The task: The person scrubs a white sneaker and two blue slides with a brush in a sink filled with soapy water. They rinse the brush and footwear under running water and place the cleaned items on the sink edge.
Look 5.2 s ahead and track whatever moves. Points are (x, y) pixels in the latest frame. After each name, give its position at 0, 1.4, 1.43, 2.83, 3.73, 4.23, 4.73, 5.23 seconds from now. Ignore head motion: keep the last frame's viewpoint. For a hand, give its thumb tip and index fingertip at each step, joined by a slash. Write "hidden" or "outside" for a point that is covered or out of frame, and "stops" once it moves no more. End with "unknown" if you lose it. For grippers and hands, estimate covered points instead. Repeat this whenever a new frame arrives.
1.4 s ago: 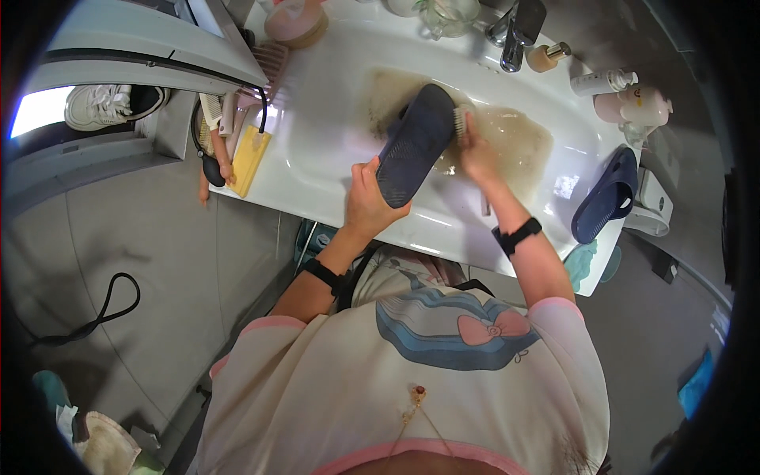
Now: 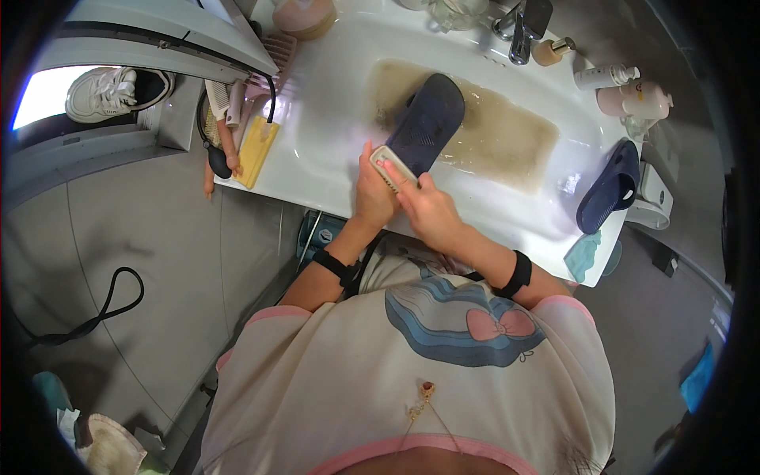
cream scrub brush: (397, 171) (439, 161) (450, 158) (428, 140) (493, 113) (443, 94) (462, 99) (441, 129)
left hand: (415, 185)/(368, 141) (411, 179)/(376, 142) (411, 179)/(377, 141) (411, 178)/(380, 142) (410, 178)/(380, 143) (412, 178)/(381, 143) (410, 179)/(385, 144) (403, 181)/(413, 151)
right hand: (410, 188)/(400, 156) (445, 187)/(424, 164) (455, 184)/(436, 161) (440, 155)/(435, 126) (485, 121)/(487, 99) (447, 110)/(441, 86) (468, 112)/(465, 87) (453, 146)/(450, 114)

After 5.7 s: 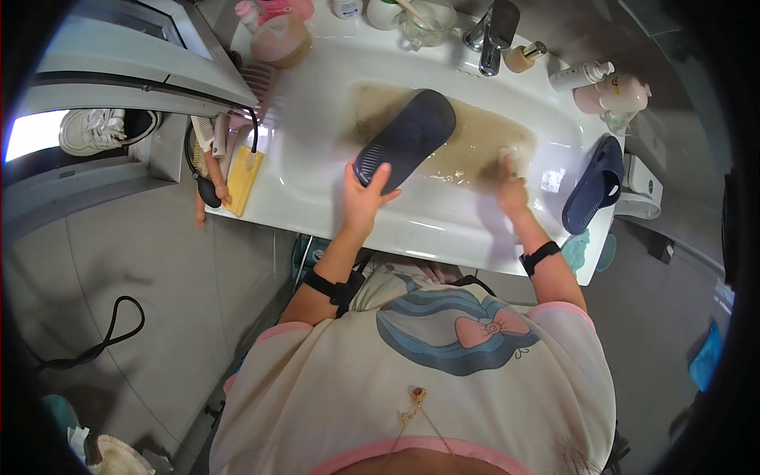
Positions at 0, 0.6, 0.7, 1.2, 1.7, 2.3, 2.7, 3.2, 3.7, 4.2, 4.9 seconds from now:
navy blue slide: (405, 140) (350, 134) (350, 134) (315, 126) (313, 130) (337, 139) (332, 140) (332, 145) (323, 147) (320, 143) (313, 145)
cream scrub brush: (508, 163) (498, 184) (467, 183) (408, 111) (407, 112) (426, 123) (514, 137) (488, 126) (531, 145) (447, 173) (436, 121)
left hand: (386, 170)/(371, 156) (328, 179)/(311, 162) (326, 181)/(309, 164) (301, 185)/(279, 170) (297, 187)/(276, 172) (319, 190)/(300, 175) (315, 190)/(296, 174) (314, 193)/(296, 177) (306, 194)/(290, 181) (302, 189)/(287, 177) (299, 194)/(281, 180)
right hand: (499, 182)/(501, 154) (498, 203)/(491, 173) (478, 203)/(464, 172) (423, 136)/(407, 106) (421, 136)/(415, 106) (440, 143)/(443, 128) (508, 149)/(521, 131) (479, 150)/(491, 126) (521, 166)/(532, 145) (465, 185)/(458, 157) (446, 137)/(451, 127)

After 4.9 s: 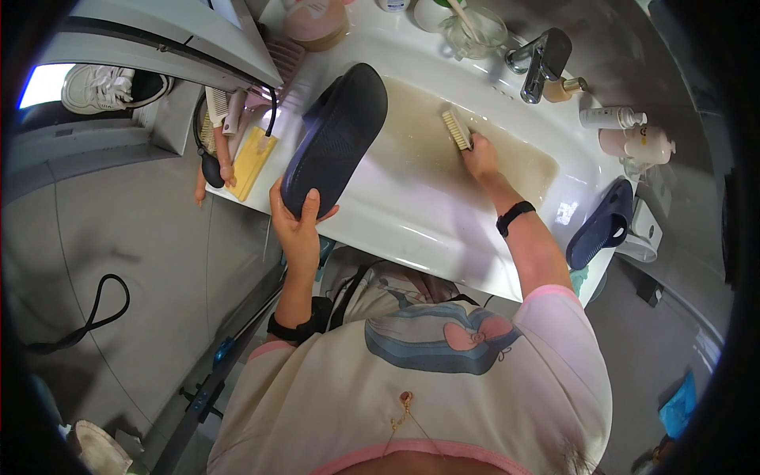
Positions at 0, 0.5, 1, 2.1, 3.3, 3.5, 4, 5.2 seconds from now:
navy blue slide: (335, 140) (325, 139) (318, 147) (333, 148) (382, 151) (407, 149) (447, 155) (459, 149)
cream scrub brush: (457, 132) (404, 107) (411, 111) (474, 130) (499, 161) (489, 168) (565, 87) (504, 127)
chrome faucet lever: (555, 52) (555, 52) (555, 52) (555, 52) (555, 52) (555, 52) (548, 50) (539, 41)
left hand: (312, 190)/(294, 172) (304, 193)/(284, 175) (300, 201)/(279, 183) (311, 200)/(294, 179) (351, 190)/(337, 170) (374, 181)/(364, 162) (414, 174)/(408, 159) (430, 162)/(422, 149)
right hand: (464, 150)/(470, 141) (414, 131)/(412, 109) (416, 134)/(416, 105) (480, 145)/(487, 122) (508, 179)/(520, 163) (481, 185)/(499, 164) (534, 79)/(532, 80) (503, 138)/(511, 119)

